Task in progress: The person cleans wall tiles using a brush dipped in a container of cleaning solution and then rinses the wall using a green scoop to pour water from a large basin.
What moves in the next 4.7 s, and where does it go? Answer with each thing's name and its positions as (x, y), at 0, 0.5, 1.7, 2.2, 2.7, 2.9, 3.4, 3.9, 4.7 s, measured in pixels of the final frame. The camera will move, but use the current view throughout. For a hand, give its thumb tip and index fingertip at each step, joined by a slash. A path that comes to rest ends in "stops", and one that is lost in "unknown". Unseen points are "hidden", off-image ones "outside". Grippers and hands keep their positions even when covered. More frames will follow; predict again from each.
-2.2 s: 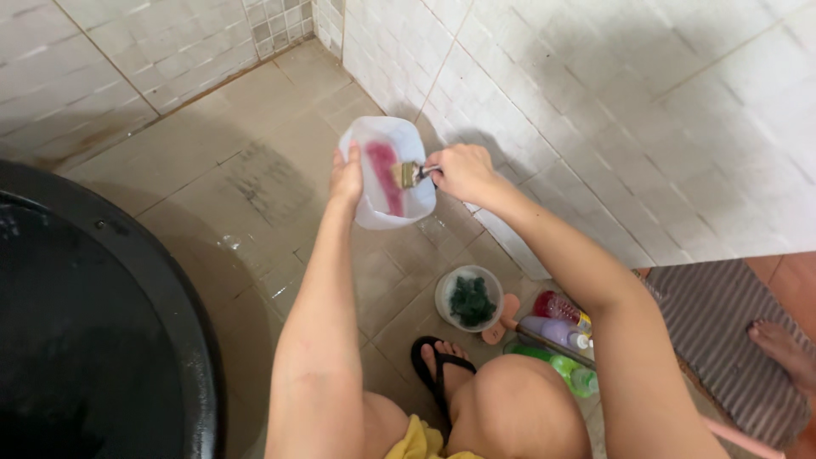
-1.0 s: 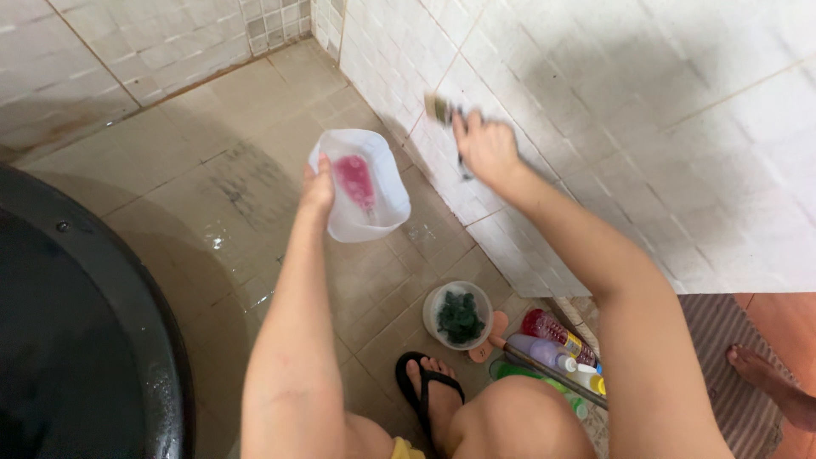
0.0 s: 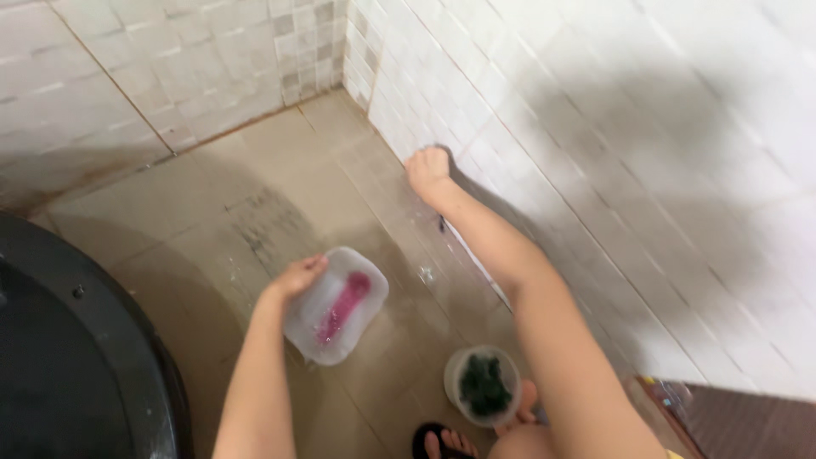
paintbrush with black cord: (432, 179) (382, 116) (440, 175) (493, 172) (521, 199) (505, 262) (490, 251) (477, 242) hidden
left hand: (327, 260)/(322, 255) (313, 239)/(295, 248) (298, 242)/(273, 241) (325, 249)/(300, 246) (336, 253)/(310, 247) (337, 253)/(312, 248) (331, 263)/(304, 254) (323, 265)/(297, 257) (381, 270)/(354, 248)
right hand: (417, 168)/(418, 170) (385, 126)/(388, 120) (455, 186)/(450, 167) (517, 210)/(505, 184) (545, 236)/(532, 214) (531, 284)/(518, 265) (487, 248)/(488, 248) (489, 250)/(488, 252) (547, 317)/(545, 308)

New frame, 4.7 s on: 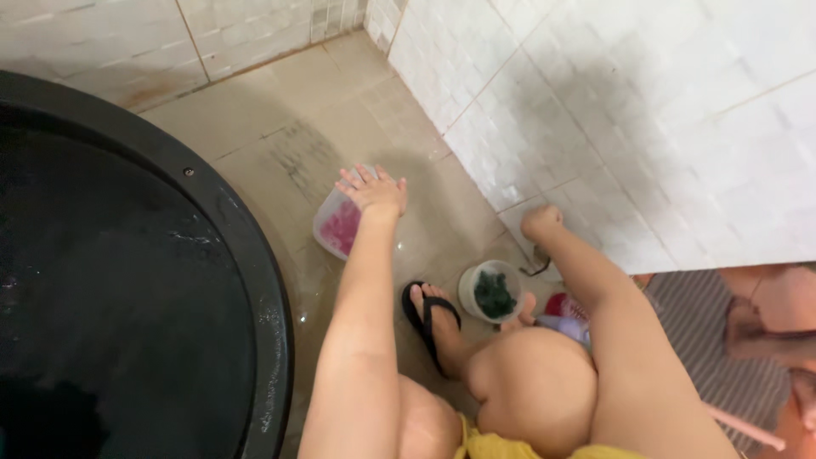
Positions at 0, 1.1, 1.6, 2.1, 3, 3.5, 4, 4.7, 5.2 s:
paintbrush with black cord: hidden (371, 39) (330, 59) (268, 97) (318, 68) (403, 89) (386, 98) (311, 134) outside
translucent rectangular container of pink solution: (347, 219) (366, 206) (363, 195) (359, 196) (363, 191) (354, 180) (340, 160) (317, 180) (314, 189)
left hand: (401, 181)/(375, 165) (330, 184)/(326, 179) (328, 184)/(328, 177) (328, 194)/(329, 186) (333, 192)/(332, 184) (335, 190)/(333, 179) (321, 184)/(319, 169) (303, 202)/(295, 199) (314, 191)/(269, 180)
right hand: (540, 235)/(537, 229) (370, 50)/(373, 54) (355, 81)/(344, 67) (299, 104)/(283, 92) (342, 85)/(334, 70) (410, 105)/(411, 95) (411, 113)/(401, 99) (337, 130)/(332, 123) outside

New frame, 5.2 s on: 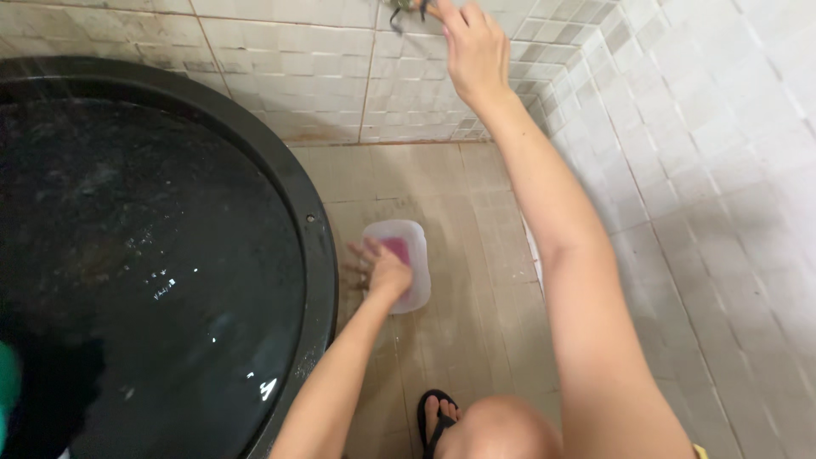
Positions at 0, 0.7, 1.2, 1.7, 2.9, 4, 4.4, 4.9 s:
paintbrush with black cord: (412, 5) (397, 107) (352, 127) (385, 123) (332, 124) (356, 118) (265, 119) (464, 113)
left hand: (402, 265)/(369, 240) (413, 272)/(408, 242) (412, 270)/(405, 236) (406, 276)/(404, 242) (386, 229)/(385, 224) (385, 230)/(382, 221) stops
right hand: (448, 37)/(441, 13) (427, 111)/(411, 100) (381, 137)/(370, 128) (403, 139)/(396, 132) (351, 136)/(338, 123) (376, 129)/(362, 116) (298, 131)/(281, 116) (477, 120)/(466, 114)

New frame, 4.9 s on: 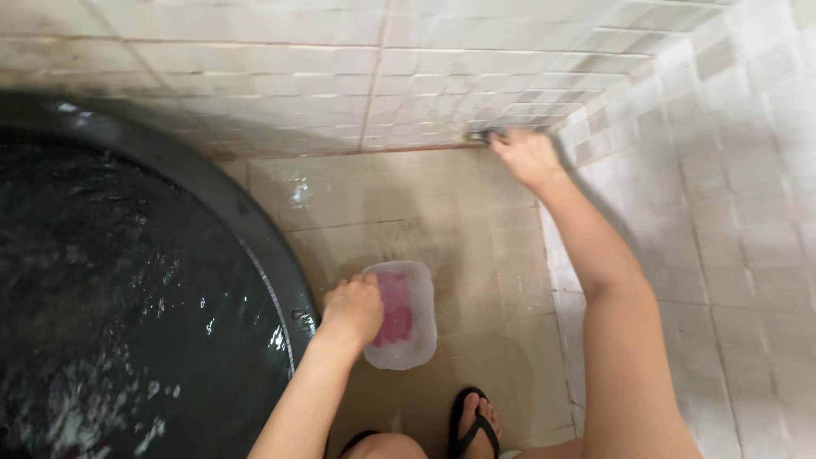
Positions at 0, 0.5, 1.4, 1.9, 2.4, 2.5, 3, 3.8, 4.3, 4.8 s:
paintbrush with black cord: (486, 135) (591, 27) (464, 153) (440, 141) (472, 135) (478, 140) (436, 143) (521, 147) (510, 146) (480, 129)
right hand: (501, 147)/(488, 136) (641, 60)/(619, 35) (499, 167)/(478, 147) (484, 162)/(465, 140) (500, 162)/(501, 143) (503, 165)/(504, 147) (481, 172)/(464, 149) (533, 173)/(533, 155) (528, 167)/(534, 150) (497, 156)/(502, 136)

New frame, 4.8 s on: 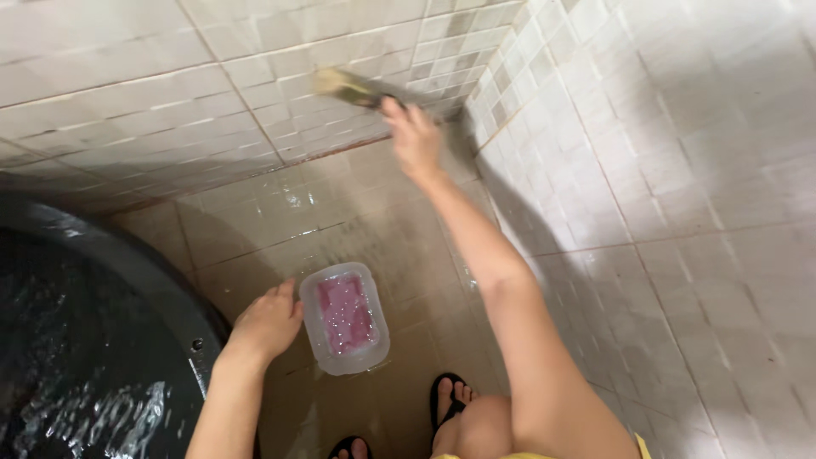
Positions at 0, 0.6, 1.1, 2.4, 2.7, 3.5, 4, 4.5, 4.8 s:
paintbrush with black cord: (363, 96) (478, 69) (491, 63) (457, 65) (412, 82) (358, 142) (336, 154) (337, 210) (364, 304)
left hand: (299, 303)/(288, 278) (301, 297)/(291, 272) (299, 294)/(288, 269) (305, 292)/(295, 268) (305, 296)/(294, 269) (306, 292)/(295, 267) (306, 297)/(295, 274) (303, 300)/(299, 293) (301, 301)/(298, 292)
right hand: (393, 119)/(387, 97) (457, 106)/(470, 92) (469, 97)/(469, 94) (429, 88)/(417, 95) (400, 110)/(393, 117) (358, 152)/(359, 164) (330, 164)/(322, 183) (367, 220)/(374, 213) (384, 283)/(386, 274)

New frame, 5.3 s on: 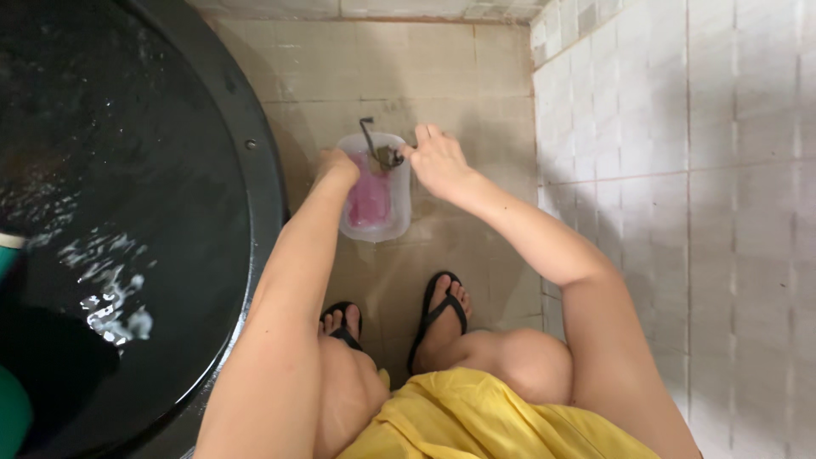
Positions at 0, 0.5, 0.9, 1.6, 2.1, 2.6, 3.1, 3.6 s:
paintbrush with black cord: (391, 157) (415, 133) outside outside outside outside outside outside
translucent rectangular container of pink solution: (374, 187) (386, 106) (383, 56) (385, 93) (382, 93) (382, 100) (380, 107) (386, 102)
left hand: (347, 166)/(326, 147) (342, 92)/(339, 79) (327, 51)/(317, 47) (337, 74)/(326, 74) (341, 74)/(325, 70) (338, 83)/(324, 70) (340, 86)/(324, 72) (345, 85)/(331, 72)
right hand: (421, 163)/(400, 147) (454, 140)/(437, 124) outside outside outside outside outside outside

